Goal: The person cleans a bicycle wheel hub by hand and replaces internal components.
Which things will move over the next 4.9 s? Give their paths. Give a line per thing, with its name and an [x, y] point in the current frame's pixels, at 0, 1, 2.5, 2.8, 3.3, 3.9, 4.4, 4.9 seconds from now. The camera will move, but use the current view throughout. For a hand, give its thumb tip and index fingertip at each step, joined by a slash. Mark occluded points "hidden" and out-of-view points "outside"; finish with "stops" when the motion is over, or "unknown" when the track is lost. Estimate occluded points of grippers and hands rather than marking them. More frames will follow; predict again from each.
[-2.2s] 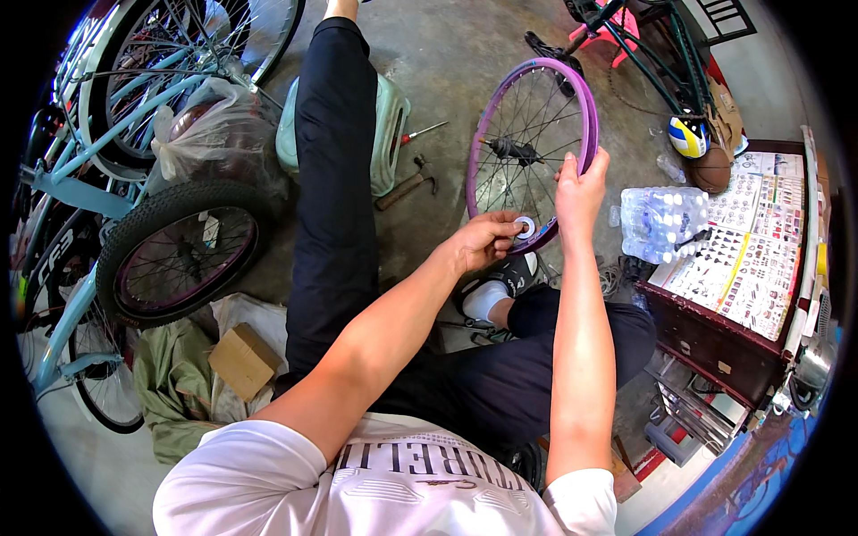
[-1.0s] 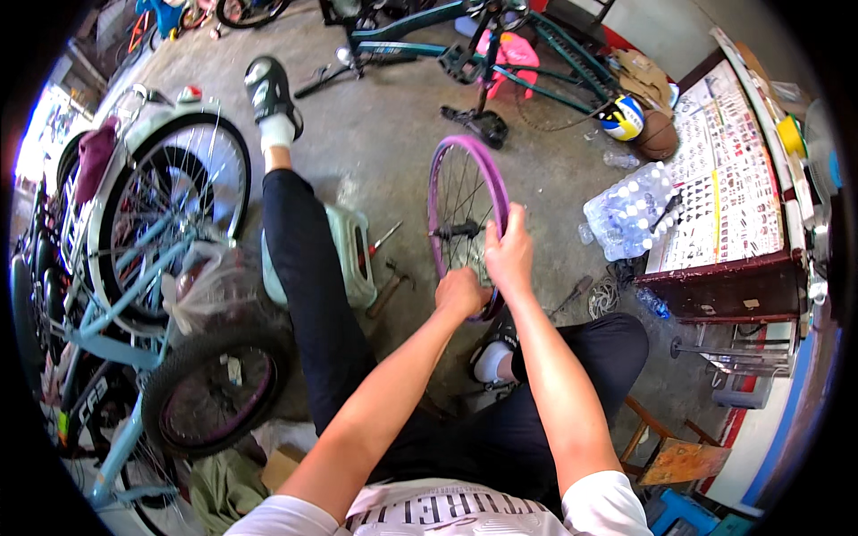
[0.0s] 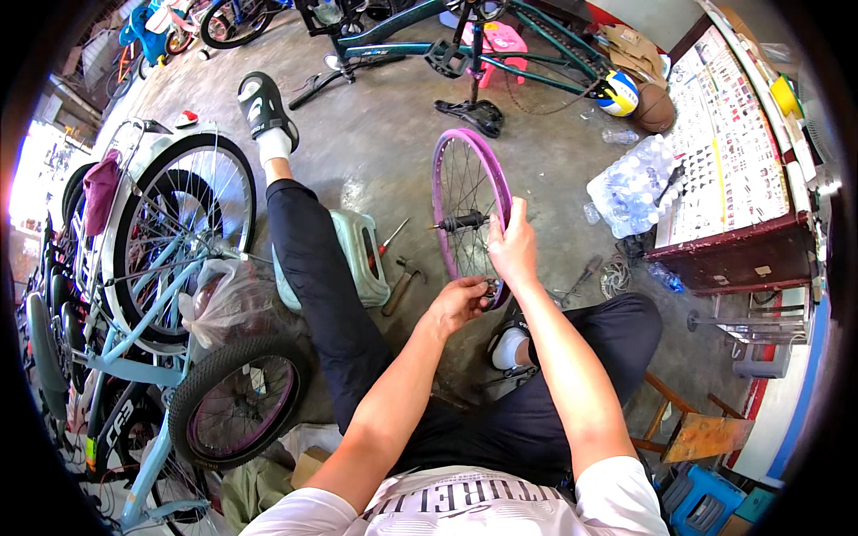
purple bicycle wheel without tire: [472, 220] [476, 227] [468, 203] [471, 202] [472, 203] stops
small round metal spoke wrench: [489, 289] [477, 299] [495, 276] [494, 268] [493, 265] [502, 259] [504, 264] [497, 276]
left hand: [486, 285]/[489, 279] [475, 294]/[473, 291] [501, 263]/[494, 276] [493, 262]/[497, 259] [493, 262]/[493, 264] [501, 258]/[485, 268] [501, 261]/[492, 265] [487, 271]/[487, 276]
right hand: [495, 217]/[507, 204] [494, 230]/[510, 223] [490, 192]/[503, 182] [496, 187]/[507, 179] [502, 184]/[512, 179] [500, 183]/[510, 177] [505, 183]/[515, 177] [508, 189]/[520, 184]

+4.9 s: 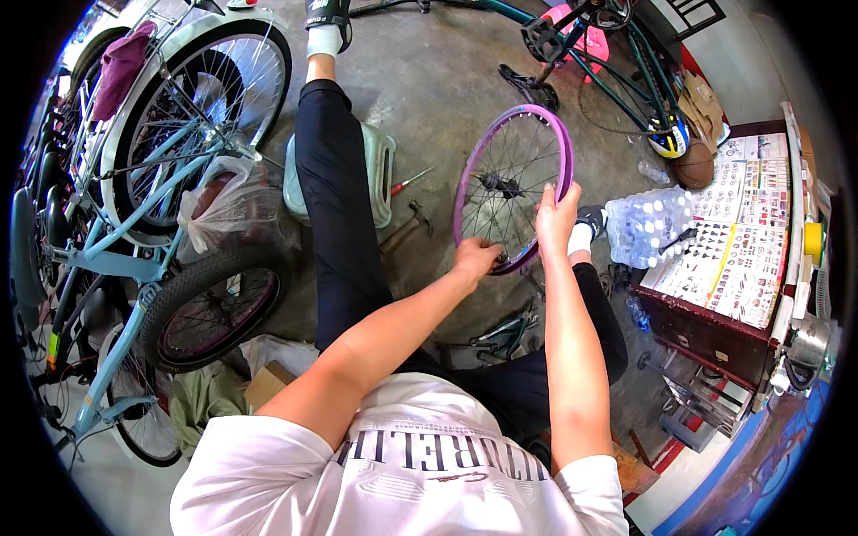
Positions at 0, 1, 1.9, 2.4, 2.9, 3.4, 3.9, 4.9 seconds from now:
small round metal spoke wrench: [501, 257] [501, 258] [506, 253] [522, 266] [523, 269] hidden hidden hidden
left hand: [495, 250]/[492, 253] [498, 254]/[490, 246] [507, 264]/[499, 253] [525, 267]/[516, 262] [518, 267]/[521, 262] [528, 267]/[516, 272] [515, 265]/[510, 261] [522, 259]/[514, 258]

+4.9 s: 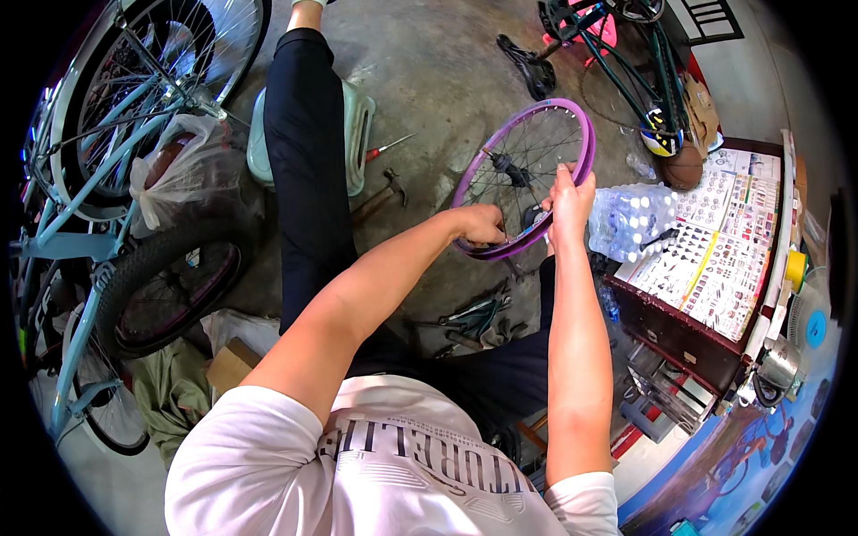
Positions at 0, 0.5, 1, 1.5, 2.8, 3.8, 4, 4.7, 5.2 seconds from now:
small round metal spoke wrench: hidden [508, 238] [503, 239] [500, 235] [501, 249] hidden hidden [491, 240] [495, 236]
left hand: [507, 243]/[497, 240] [505, 244]/[508, 239] [497, 239]/[495, 237] [502, 238]/[503, 231] [499, 252]/[500, 243] [490, 238]/[487, 229] stops
right hand: [561, 166]/[567, 166] [566, 173]/[569, 172] [562, 170]/[565, 168] [561, 166]/[564, 165] [562, 188]/[567, 186] [547, 170]/[551, 170] [543, 171]/[548, 171] [543, 170]/[548, 169] [544, 162]/[550, 161]

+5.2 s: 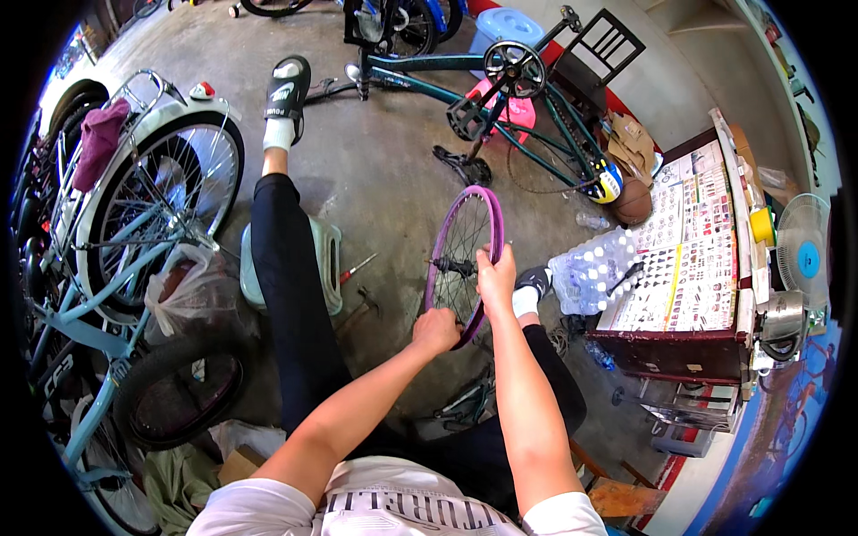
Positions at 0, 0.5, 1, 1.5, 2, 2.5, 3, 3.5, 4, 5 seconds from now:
small round metal spoke wrench: [459, 326] [460, 325] [459, 327] [461, 323] [463, 319] [461, 325] [475, 323] [466, 326] [425, 321] [453, 329]
left hand: [457, 330]/[451, 324] [461, 332]/[457, 325] [461, 330]/[464, 322] [465, 330]/[460, 334] [465, 328]/[469, 321] [459, 325]/[462, 317] [473, 328]/[473, 328] [463, 329]/[468, 330] [424, 324]/[430, 317] [444, 330]/[450, 321]

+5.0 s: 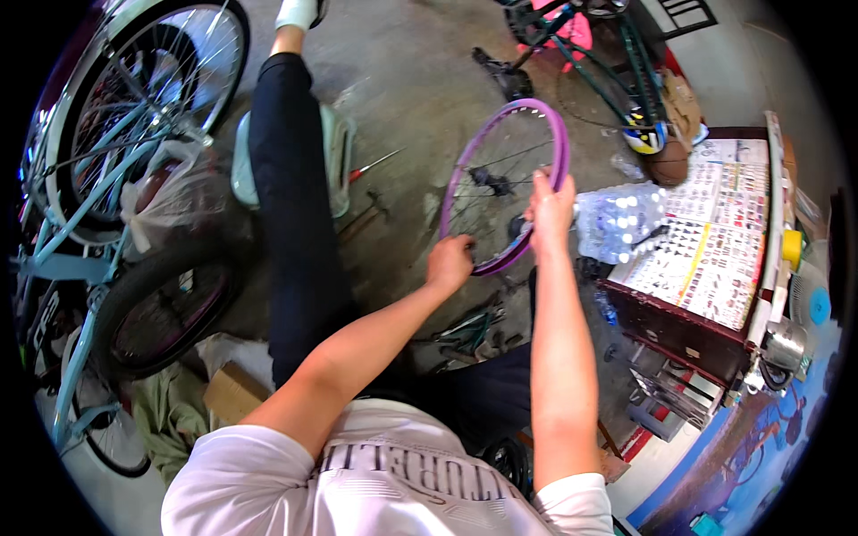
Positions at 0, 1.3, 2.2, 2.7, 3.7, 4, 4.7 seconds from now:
left hand: [461, 250]/[468, 240] [461, 248]/[471, 242] [471, 253]/[449, 242] [478, 252]/[473, 246] [478, 254]/[461, 234] [479, 251]/[464, 236] [468, 250]/[480, 243]

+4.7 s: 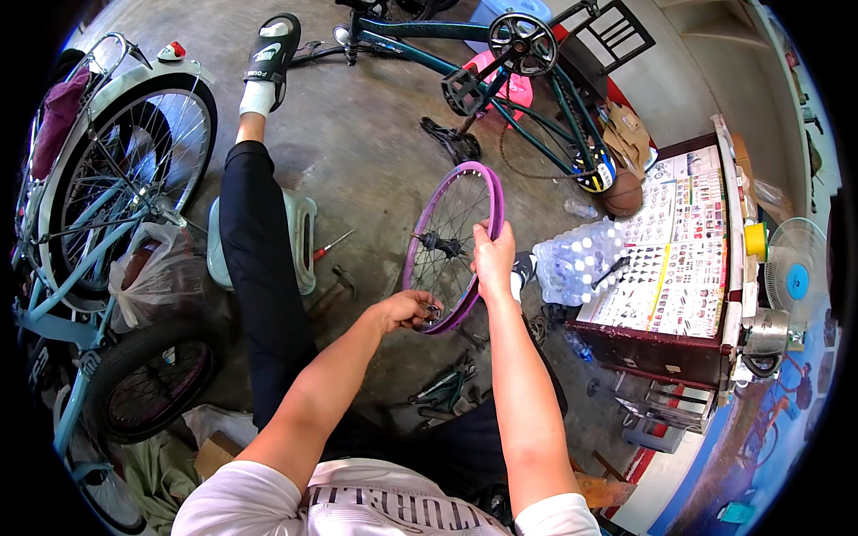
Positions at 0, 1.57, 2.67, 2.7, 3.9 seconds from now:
left hand: [431, 317]/[441, 309] [434, 319]/[420, 312] [433, 312]/[433, 310] [433, 312]/[432, 309] [425, 309]/[411, 298]
right hand: [477, 227]/[483, 227] [487, 232]/[492, 231] [466, 217]/[472, 219] [466, 217]/[472, 219] [465, 211]/[470, 212]

